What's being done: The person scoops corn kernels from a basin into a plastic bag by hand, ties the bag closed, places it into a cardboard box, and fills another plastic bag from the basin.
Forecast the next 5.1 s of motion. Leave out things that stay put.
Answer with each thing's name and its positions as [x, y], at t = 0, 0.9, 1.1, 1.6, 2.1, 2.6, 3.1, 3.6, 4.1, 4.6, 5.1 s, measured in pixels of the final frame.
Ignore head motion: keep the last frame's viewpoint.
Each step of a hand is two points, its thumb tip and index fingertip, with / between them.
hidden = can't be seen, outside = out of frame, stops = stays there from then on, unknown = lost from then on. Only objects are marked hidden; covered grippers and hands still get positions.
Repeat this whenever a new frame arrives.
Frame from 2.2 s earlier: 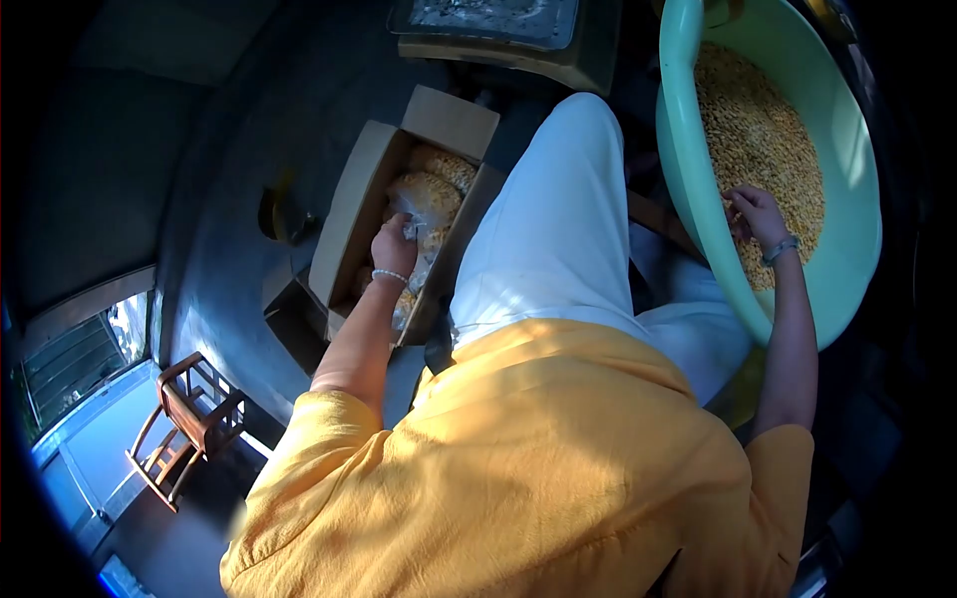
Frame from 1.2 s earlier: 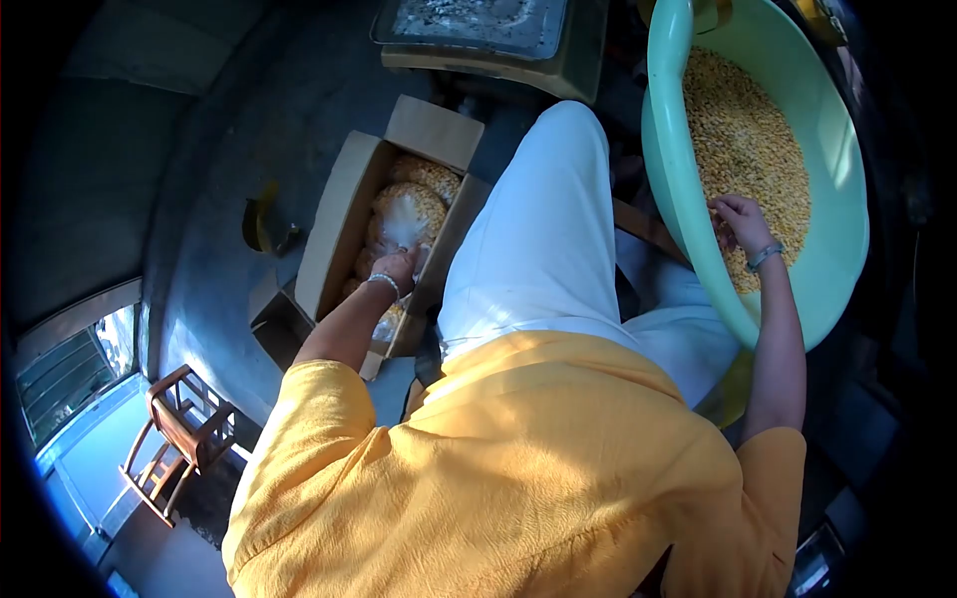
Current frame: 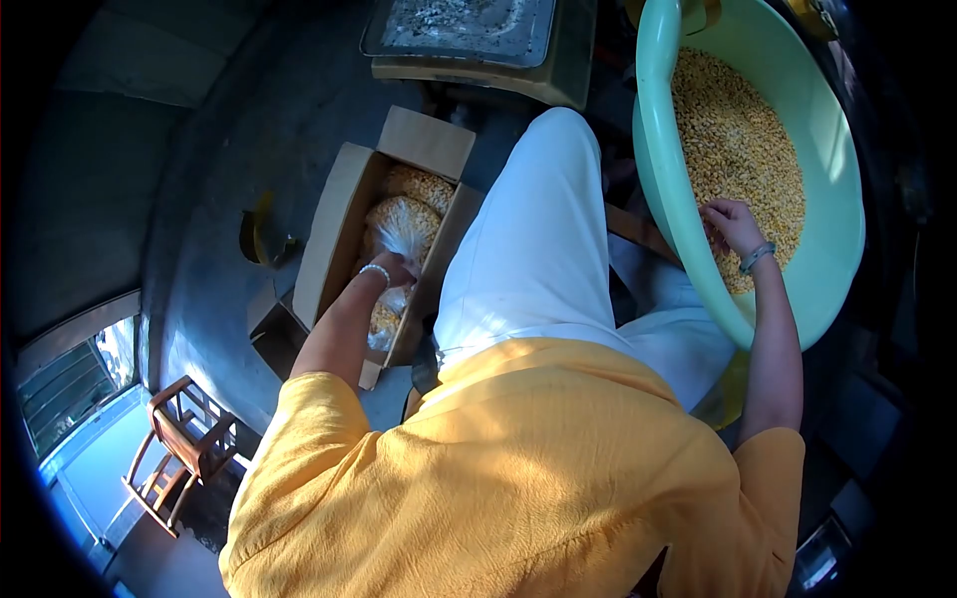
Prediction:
left hand: [412, 288]/[406, 263] [391, 257]/[386, 253] [395, 259]/[397, 261] [399, 242]/[384, 244] [396, 258]/[390, 246] [413, 279]/[416, 277] [403, 284]/[400, 280] [400, 287]/[399, 286] [730, 196]/[745, 191] [734, 241]/[725, 208] [729, 242]/[719, 208]
right hand: [707, 209]/[701, 214] [704, 209]/[699, 214] [704, 209]/[700, 215] [704, 209]/[700, 216] [704, 210]/[700, 215] [704, 211]/[700, 216] [708, 213]/[701, 220] [705, 221]/[703, 220] [689, 251]/[687, 233] [700, 256]/[697, 251] [830, 312]/[825, 295]

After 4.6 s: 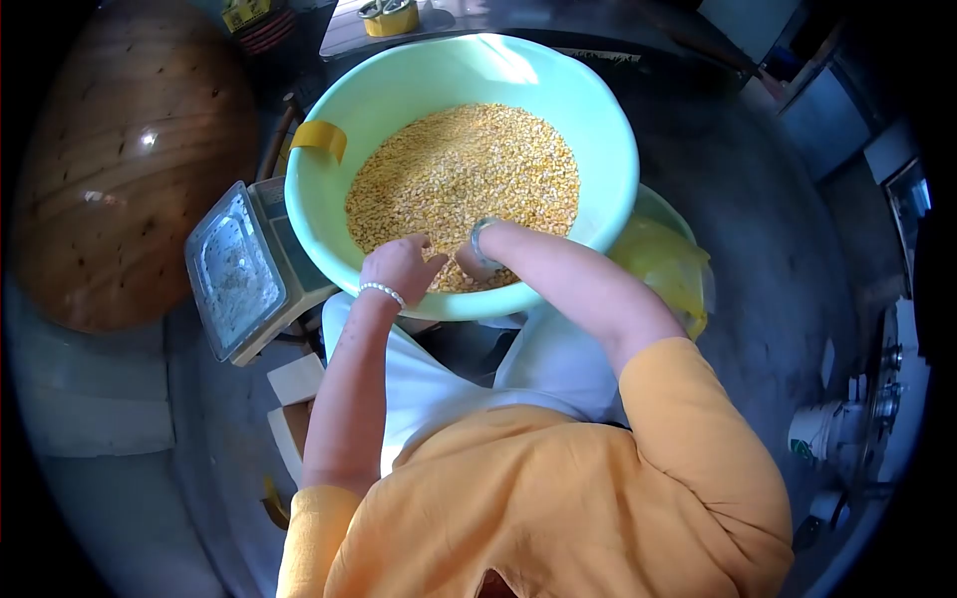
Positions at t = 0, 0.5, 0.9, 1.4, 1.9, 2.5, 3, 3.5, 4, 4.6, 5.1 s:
clear plastic bag: hidden hidden hidden hidden hidden hidden [677, 312] [688, 310] [687, 236] [447, 180] [415, 159]
right hand: [483, 274]/[485, 271] [572, 175]/[559, 172] [674, 309]/[669, 306] [648, 307]/[647, 305] [640, 297]/[637, 294] [649, 311]/[647, 306] [706, 298]/[704, 296] [736, 269]/[735, 262] [735, 183]/[717, 168] [458, 114]/[441, 108] [417, 148]/[419, 139]

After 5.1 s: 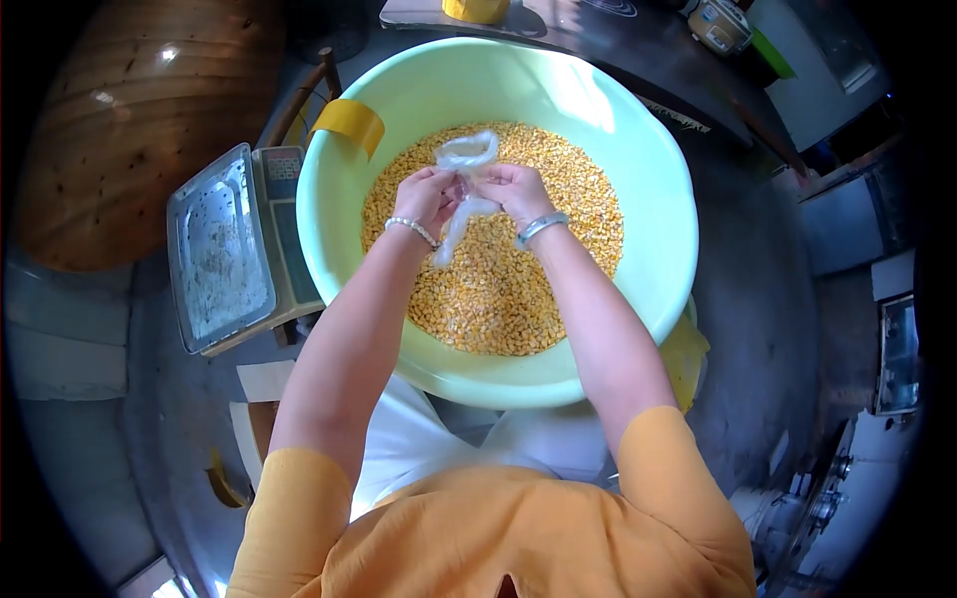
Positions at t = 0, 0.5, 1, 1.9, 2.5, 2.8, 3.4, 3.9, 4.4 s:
clear plastic bag: [467, 191] [467, 175] [475, 232] [476, 182] [503, 193] [496, 186] [482, 203] [502, 232] [484, 228]
left hand: [451, 167]/[455, 167] [416, 140]/[425, 143] [481, 167]/[479, 172] [429, 174]/[432, 167] [480, 189]/[466, 181] [427, 179]/[425, 180] [462, 177]/[459, 174] [442, 231]/[440, 210] [449, 204]/[439, 206]
right hand: [474, 179]/[476, 166] [535, 174]/[528, 159] [476, 209]/[467, 186] [491, 192]/[493, 192] [564, 152]/[554, 155] [574, 159]/[567, 164] [501, 184]/[502, 167] [545, 178]/[538, 178] [510, 169]/[505, 158]

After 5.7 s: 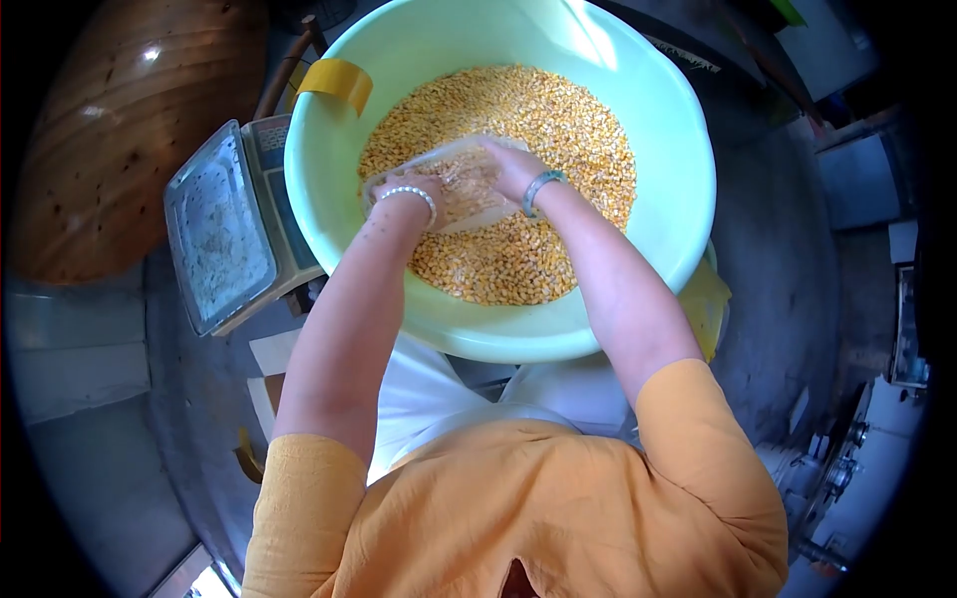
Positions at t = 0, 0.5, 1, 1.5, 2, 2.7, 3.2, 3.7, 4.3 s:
clear plastic bag: [461, 185] [465, 191] [476, 172] [462, 97] [392, 59] [393, 74] [362, 70] [363, 74] [373, 82]
left hand: [431, 219]/[431, 185] [413, 167]/[413, 156] [414, 150]/[416, 144] [386, 98]/[389, 93] [318, 97]/[328, 95] [326, 100]/[335, 98] [305, 101]/[312, 99] [303, 105]/[312, 101] [319, 103]/[326, 98]
right hand: [501, 177]/[480, 140] [492, 180]/[477, 165] [573, 106]/[568, 100] [556, 159]/[559, 147] [580, 85]/[581, 83] [441, 135]/[437, 136] [528, 75]/[521, 81] [434, 66]/[430, 72] [437, 213]/[432, 215]

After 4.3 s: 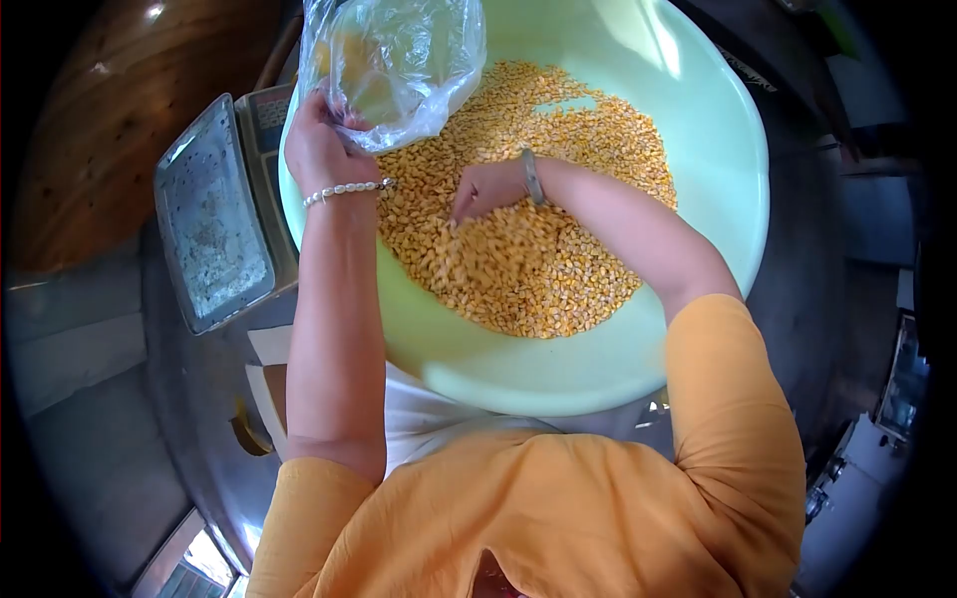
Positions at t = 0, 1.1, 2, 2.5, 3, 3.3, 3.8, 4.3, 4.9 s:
clear plastic bag: [395, 66] [420, 57] [378, 55] [394, 63] [462, 75] [526, 175] [504, 176] [490, 171] [492, 206]
left hand: [324, 91]/[333, 85] [335, 85]/[349, 81] [303, 89]/[318, 80] [322, 86]/[332, 83] [379, 77]/[393, 75] [469, 109]/[468, 123] [445, 134]/[429, 140] [487, 240]/[487, 207] [450, 182]/[427, 149]
right hand: [461, 224]/[454, 222] [484, 148]/[472, 139] [458, 64]/[458, 69] [401, 202]/[394, 201] [568, 307]/[552, 293] [639, 233]/[619, 224] [517, 240]/[503, 234] [515, 229]/[502, 226] [526, 210]/[516, 204]

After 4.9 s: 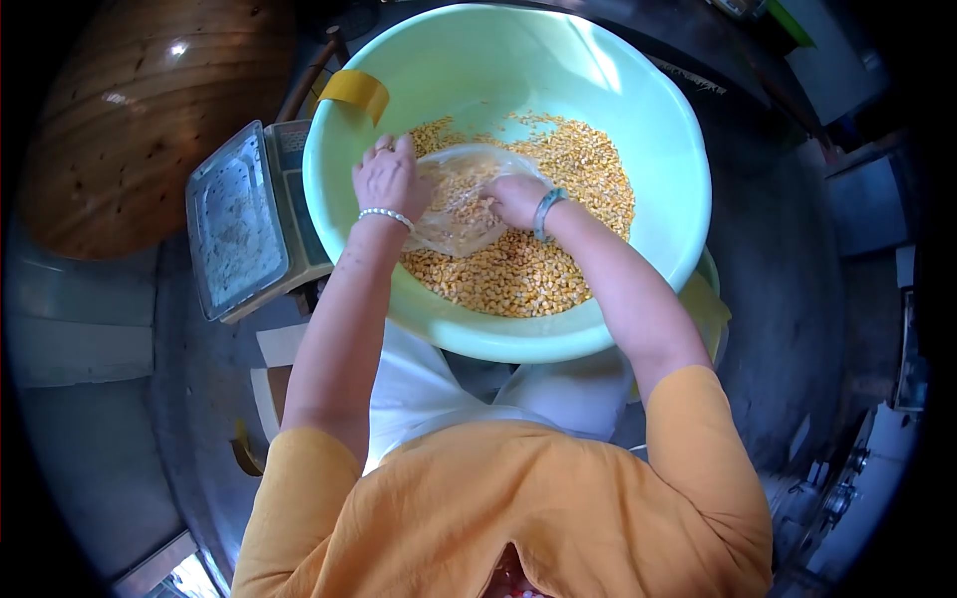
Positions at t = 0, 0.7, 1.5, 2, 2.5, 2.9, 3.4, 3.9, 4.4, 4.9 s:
clear plastic bag: [464, 197] [469, 186] [480, 178] [469, 183] [482, 177] [483, 176] [484, 175] [467, 185] [478, 179] [490, 176]
left hand: [429, 176]/[412, 152] [405, 201]/[402, 187] [417, 192]/[416, 177] [420, 196]/[418, 178] [419, 197]/[419, 182] [429, 199]/[422, 183] [433, 200]/[422, 186] [427, 196]/[423, 187] [427, 195]/[426, 181] [431, 195]/[423, 188]
right hand: [493, 202]/[486, 200] [527, 181]/[534, 183] [530, 105]/[527, 123] [491, 141]/[488, 138] [537, 181]/[545, 184] [530, 184]/[540, 187] [555, 151]/[551, 159] [481, 135]/[486, 149] [538, 153]/[532, 151] [558, 189]/[563, 186]

